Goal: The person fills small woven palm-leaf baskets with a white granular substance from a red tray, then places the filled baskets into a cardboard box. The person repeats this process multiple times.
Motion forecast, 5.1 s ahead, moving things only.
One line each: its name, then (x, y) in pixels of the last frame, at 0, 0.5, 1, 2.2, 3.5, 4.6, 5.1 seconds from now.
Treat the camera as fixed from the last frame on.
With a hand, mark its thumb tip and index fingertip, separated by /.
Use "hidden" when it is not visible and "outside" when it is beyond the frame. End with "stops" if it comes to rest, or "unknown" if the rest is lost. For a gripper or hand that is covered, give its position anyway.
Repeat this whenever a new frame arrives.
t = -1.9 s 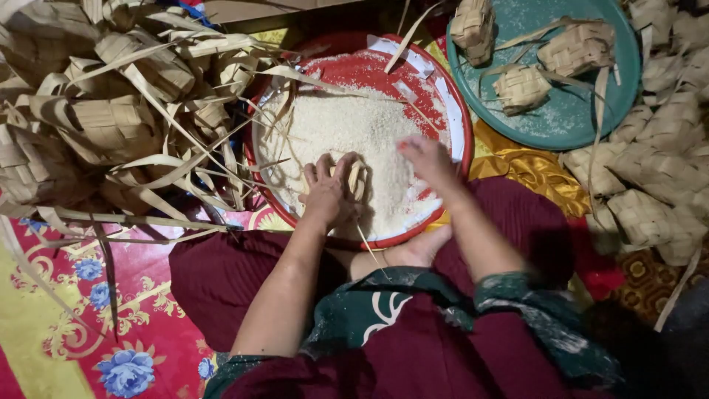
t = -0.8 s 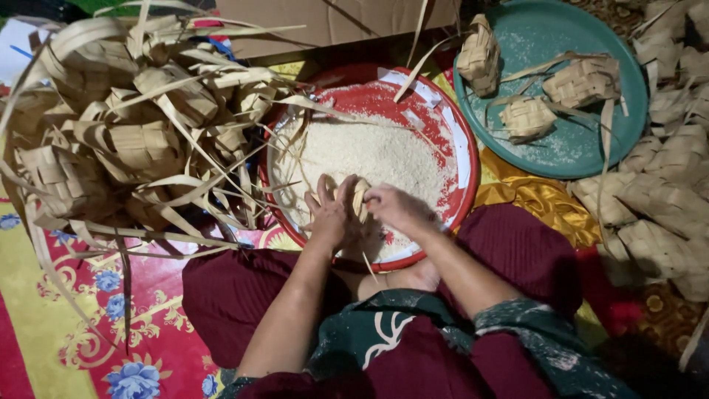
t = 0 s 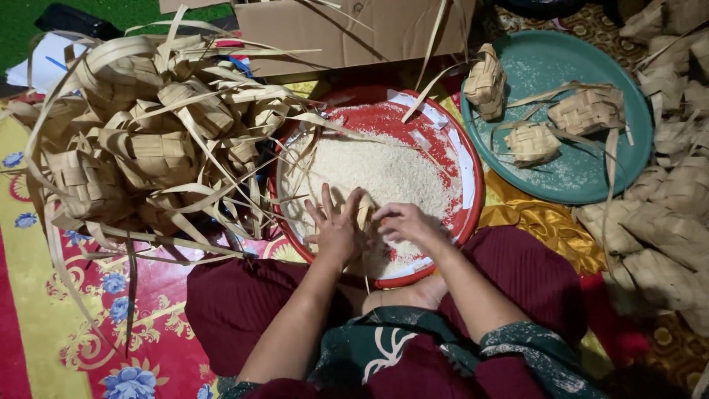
woven palm-leaf basket: (363, 216) (361, 212) (360, 208) (386, 197) (367, 216) (369, 217) (376, 218)
left hand: (369, 244)/(359, 193) (357, 241)/(349, 194) (364, 234)/(344, 185) (392, 238)/(362, 173) (381, 241)/(361, 181) (385, 232)/(367, 185) (374, 215)/(376, 202)
right hand: (383, 222)/(375, 216) (354, 220)/(361, 213) (353, 214)/(363, 214) (406, 189)/(402, 189) (359, 243)/(362, 190) (358, 253)/(368, 185) (395, 204)/(372, 194)

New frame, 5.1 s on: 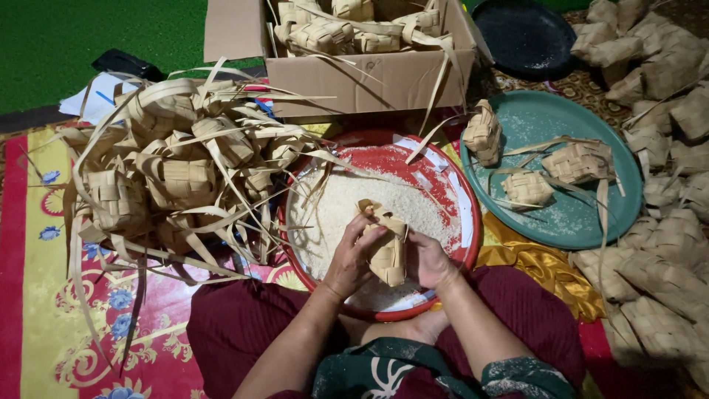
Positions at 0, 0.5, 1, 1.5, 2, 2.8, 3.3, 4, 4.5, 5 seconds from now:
woven palm-leaf basket: (387, 246) (382, 225) (379, 235) (376, 242) (365, 238) (228, 165) (83, 121) (106, 130) stops
left hand: (386, 242)/(388, 228) (392, 264)/(366, 208) (382, 238)/(369, 209) (375, 235)/(380, 206) (355, 224)/(364, 210) (180, 151)/(202, 136) (54, 83)/(58, 87) (203, 145)/(181, 117) (372, 203)/(382, 191) (380, 210)/(385, 203)
right hand: (405, 235)/(383, 225) (387, 247)/(402, 213) (397, 217)/(402, 231) (385, 226)/(383, 234) (363, 251)/(379, 199) (403, 252)/(409, 213) (406, 248)/(407, 217) (401, 249)/(396, 232) (462, 257)/(479, 233) (451, 255)/(461, 237)

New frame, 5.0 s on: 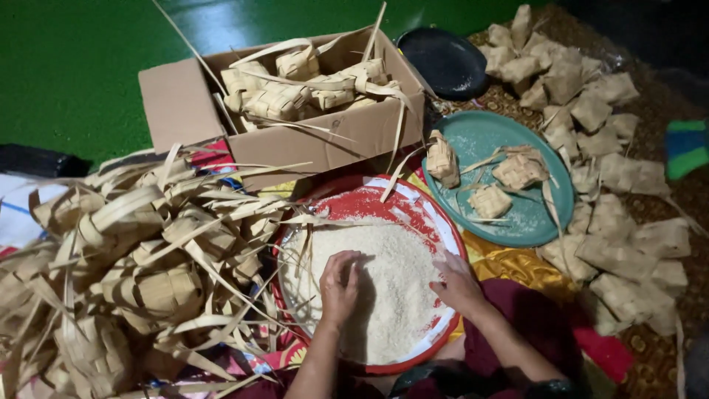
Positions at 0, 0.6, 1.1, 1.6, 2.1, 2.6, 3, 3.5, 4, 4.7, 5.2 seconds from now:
woven palm-leaf basket: (277, 103) (277, 103) (277, 103) (277, 103) (277, 103) (248, 104) (296, 93) (313, 238) (326, 241) stops
woven palm-leaf basket: (245, 80) (245, 80) (245, 80) (245, 80) (245, 80) (245, 80) (245, 80) (245, 80) (255, 82) (318, 58) (389, 230)
left hand: (356, 266)/(360, 257) (352, 255)/(354, 243) (339, 259)/(342, 248) (324, 256)/(327, 246) (331, 253)/(336, 243) (339, 254)/(345, 248) (338, 250)/(330, 236) (343, 247)/(288, 222) (348, 246)/(302, 222) (342, 251)/(304, 223) (348, 271)/(314, 221)
right hand: (431, 284)/(433, 263) (446, 287)/(437, 263) (448, 289)/(439, 266) (475, 194)/(480, 179) (390, 129)/(392, 109) (252, 130)/(252, 87) (310, 114)/(316, 70) (318, 263)/(309, 219) (284, 100)/(244, 71) (340, 79)/(346, 64) (401, 245)/(408, 218)

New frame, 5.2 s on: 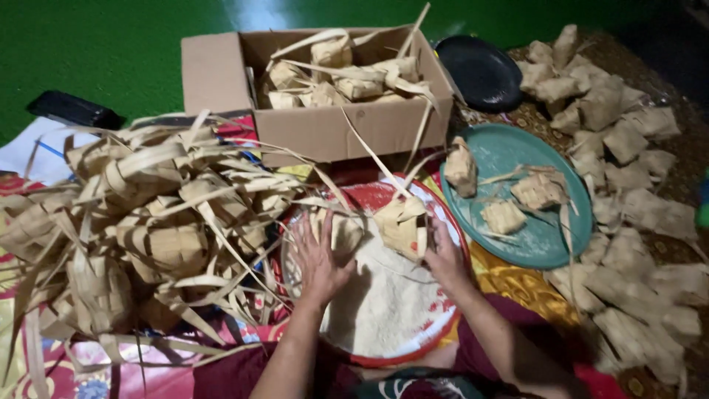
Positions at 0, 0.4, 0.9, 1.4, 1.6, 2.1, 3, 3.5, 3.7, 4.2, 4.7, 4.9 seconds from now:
woven palm-leaf basket: (402, 226) (357, 271) (372, 280) (372, 273) (372, 274) (358, 269) stops
left hand: (354, 261)/(329, 207) (352, 262)/(344, 231) (389, 292)/(359, 239) (392, 292)/(357, 241) (392, 294)/(352, 233) (382, 289)/(338, 231) (378, 283)/(361, 241) stops
right hand: (411, 244)/(422, 219) (362, 293)/(382, 252) (374, 264)/(373, 243) (370, 256)/(371, 248) (369, 252)/(369, 247) (414, 215)/(406, 213) (405, 202)/(397, 211) (422, 231)/(417, 243) (407, 250)/(401, 265) (411, 193)/(405, 211) (420, 215)/(420, 220) (395, 241)/(398, 251)

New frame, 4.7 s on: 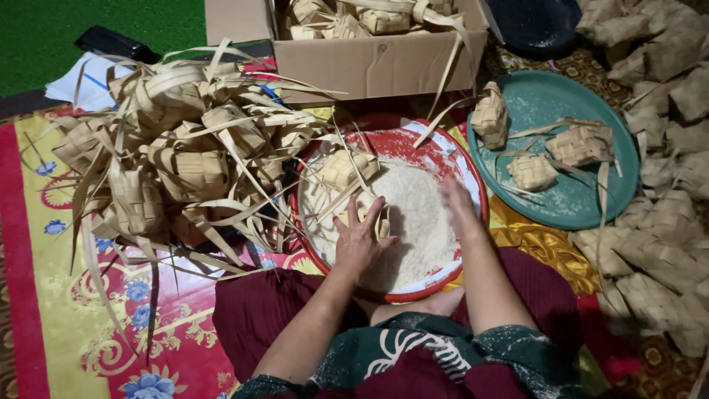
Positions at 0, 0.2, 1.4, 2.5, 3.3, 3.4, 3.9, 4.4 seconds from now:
right hand: (447, 174)/(446, 180) (417, 198)/(420, 211) (422, 175)/(421, 178) (428, 154)/(419, 168) (429, 198)/(413, 198) (429, 175)/(415, 183) (434, 148)/(424, 166) (437, 234)/(441, 231)

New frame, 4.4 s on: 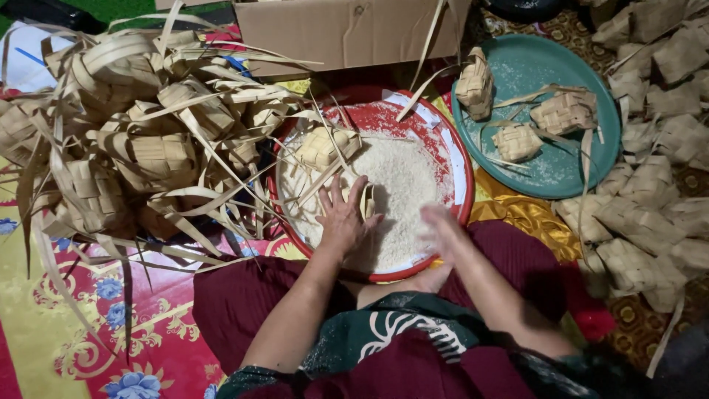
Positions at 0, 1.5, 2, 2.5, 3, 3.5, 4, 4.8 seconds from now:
right hand: (423, 207)/(427, 204) (426, 137)/(408, 143) (418, 140)/(398, 138) (407, 185)/(392, 188) (426, 123)/(415, 128) (430, 141)/(413, 133) (402, 169)/(402, 178) (410, 138)/(398, 154)

